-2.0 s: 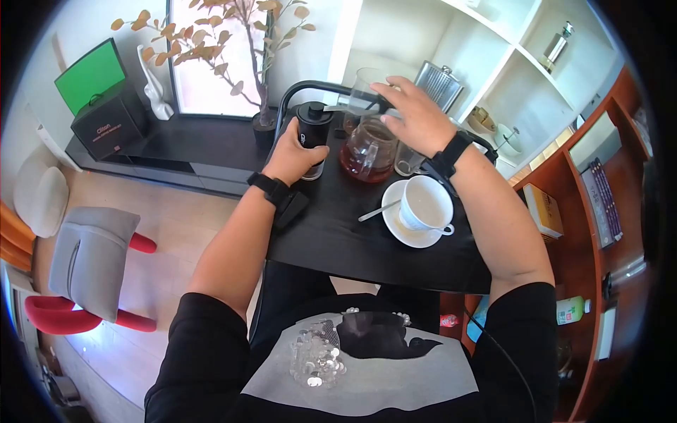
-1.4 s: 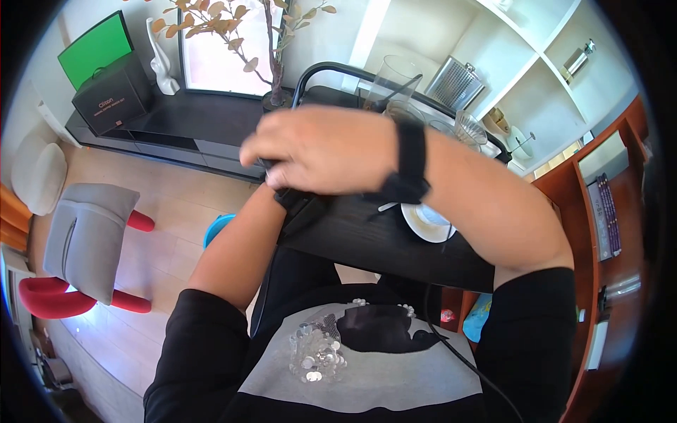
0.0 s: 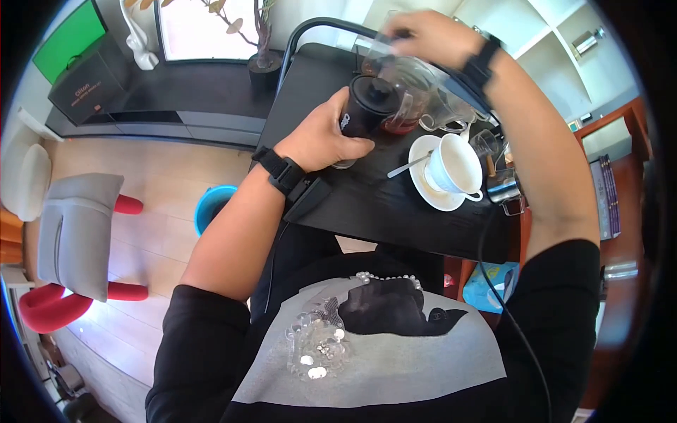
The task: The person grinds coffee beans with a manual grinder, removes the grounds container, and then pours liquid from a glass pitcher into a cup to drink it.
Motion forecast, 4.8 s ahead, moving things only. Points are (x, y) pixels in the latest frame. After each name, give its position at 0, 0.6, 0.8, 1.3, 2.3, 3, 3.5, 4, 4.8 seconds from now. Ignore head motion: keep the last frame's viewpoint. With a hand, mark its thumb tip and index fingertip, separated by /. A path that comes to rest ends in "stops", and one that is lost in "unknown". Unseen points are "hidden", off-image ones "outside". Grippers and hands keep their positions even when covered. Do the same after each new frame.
black manual coffee grinder: (367, 108) (365, 109) (363, 110) (364, 102) (428, 167) (407, 217) (397, 171) (387, 158) (349, 65)
small glass coffee grounds jar: (344, 160) (346, 155) (347, 154) (349, 153) (394, 217) (384, 242) (381, 220) (378, 213) (357, 197)
left hand: (371, 143)/(365, 102) (355, 138)/(353, 95) (370, 142)/(367, 109) (377, 136)/(367, 95) (477, 206)/(447, 151) (438, 286)/(433, 154) (437, 198)/(402, 115) (438, 180)/(396, 123) (367, 73)/(341, 49)
right hand: (396, 51)/(392, 38) (296, 170)/(279, 140) (257, 54)/(253, 38) (412, 66)/(401, 36) (380, 244)/(375, 183) (376, 276)/(358, 207) (365, 245)/(375, 180) (362, 241)/(371, 180) (349, 224)/(365, 173)

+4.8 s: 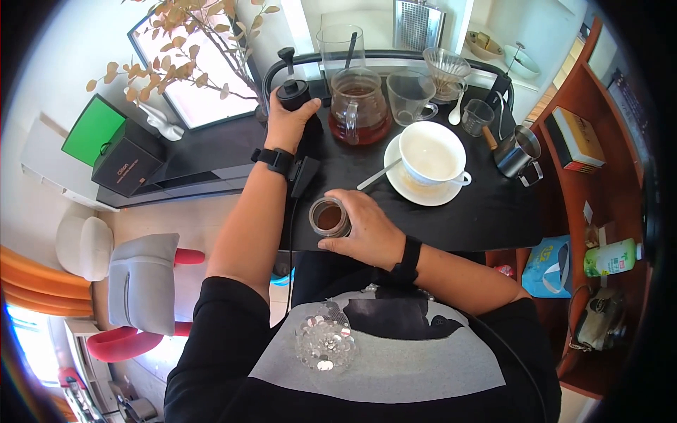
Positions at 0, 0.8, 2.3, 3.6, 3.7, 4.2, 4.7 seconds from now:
small glass coffee grounds jar: (329, 218) (327, 211) (326, 204) (329, 192) stops
left hand: (318, 101)/(292, 88) (322, 105)/(297, 87) (331, 226)/(313, 179) (337, 211)/(315, 170) (337, 212)/(315, 170) (331, 212)/(312, 168) (330, 212)/(311, 169)
right hand: (328, 243)/(331, 194) (328, 237)/(335, 184) (363, 226)/(363, 185) (371, 236)/(368, 200) (371, 236)/(369, 200) (486, 80)/(484, 85) (455, 81)/(457, 88)

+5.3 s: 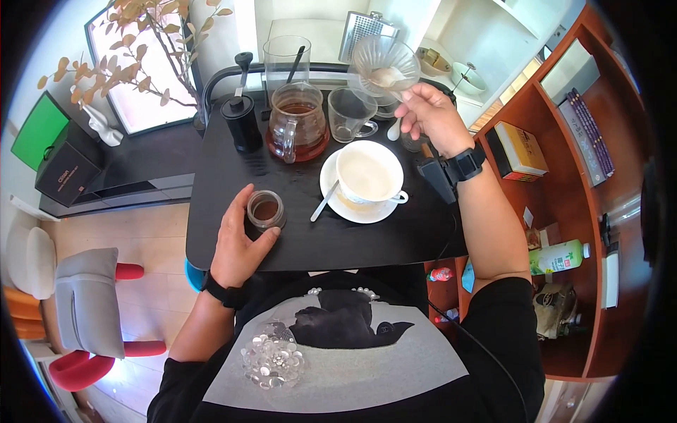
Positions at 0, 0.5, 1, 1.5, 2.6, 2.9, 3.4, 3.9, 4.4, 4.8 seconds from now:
clear ribbed coffee dripper: (382, 70) (360, 82) stops
steel gooseneck kettle: hidden hidden hidden (451, 169) (456, 170) (481, 171) (464, 140) (462, 130) (463, 124) (468, 125)
stained paper filter bag: (385, 77) hidden hidden hidden (364, 89) stops
right hand: (406, 94)/(401, 99) (388, 92)/(384, 100) (399, 94)/(392, 94) (475, 183)/(467, 177) (482, 185)/(474, 196) (513, 189)/(506, 202) (515, 145)/(508, 167) (510, 126)/(507, 152) (507, 115)/(507, 142) (512, 113)/(513, 139)

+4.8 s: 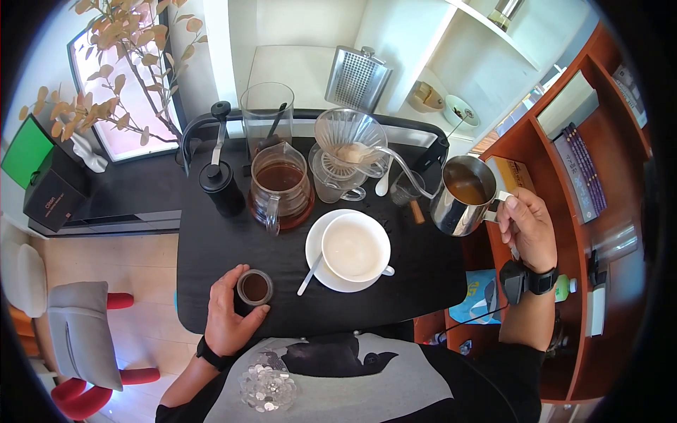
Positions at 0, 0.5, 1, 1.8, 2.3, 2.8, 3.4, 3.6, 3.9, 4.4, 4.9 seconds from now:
steel gooseneck kettle: (462, 197) (459, 198) (455, 199) (456, 218) (451, 213) (452, 218) (470, 219) (470, 230) (456, 232) (437, 239) (437, 239)

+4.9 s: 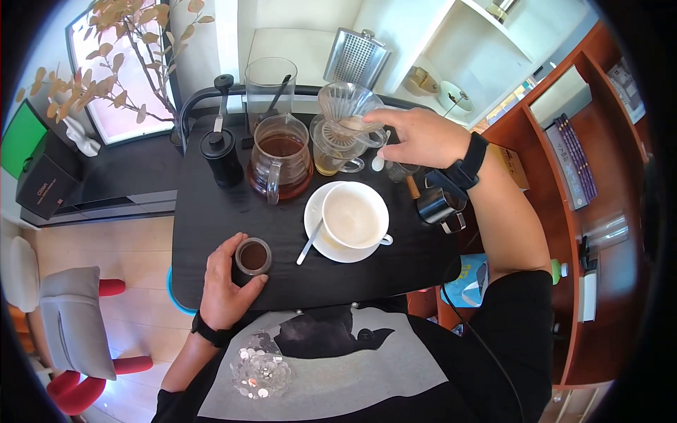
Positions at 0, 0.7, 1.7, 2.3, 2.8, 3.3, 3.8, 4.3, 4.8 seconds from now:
right hand: (387, 150)/(371, 118) (375, 144)/(373, 131) (374, 137)/(376, 137) (378, 130)/(376, 133) (364, 99)/(362, 94) (369, 100)/(370, 97) (368, 104)/(370, 101) (383, 107)/(386, 101) (487, 202)/(480, 203)

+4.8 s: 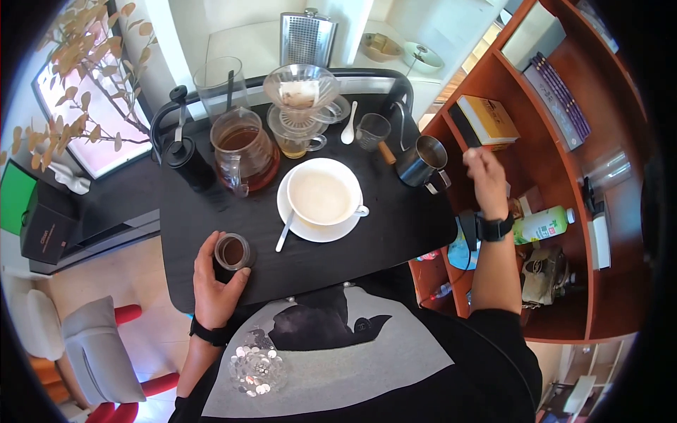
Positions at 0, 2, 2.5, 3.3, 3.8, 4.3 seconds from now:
steel gooseneck kettle: (421, 162) (399, 120) (398, 118) (394, 117) (406, 117) (409, 120)
right hand: (467, 153)/(461, 156) (450, 108)/(451, 134) (447, 105)/(448, 130) (445, 103)/(451, 132) (457, 105)/(451, 127) (461, 107)/(452, 129)

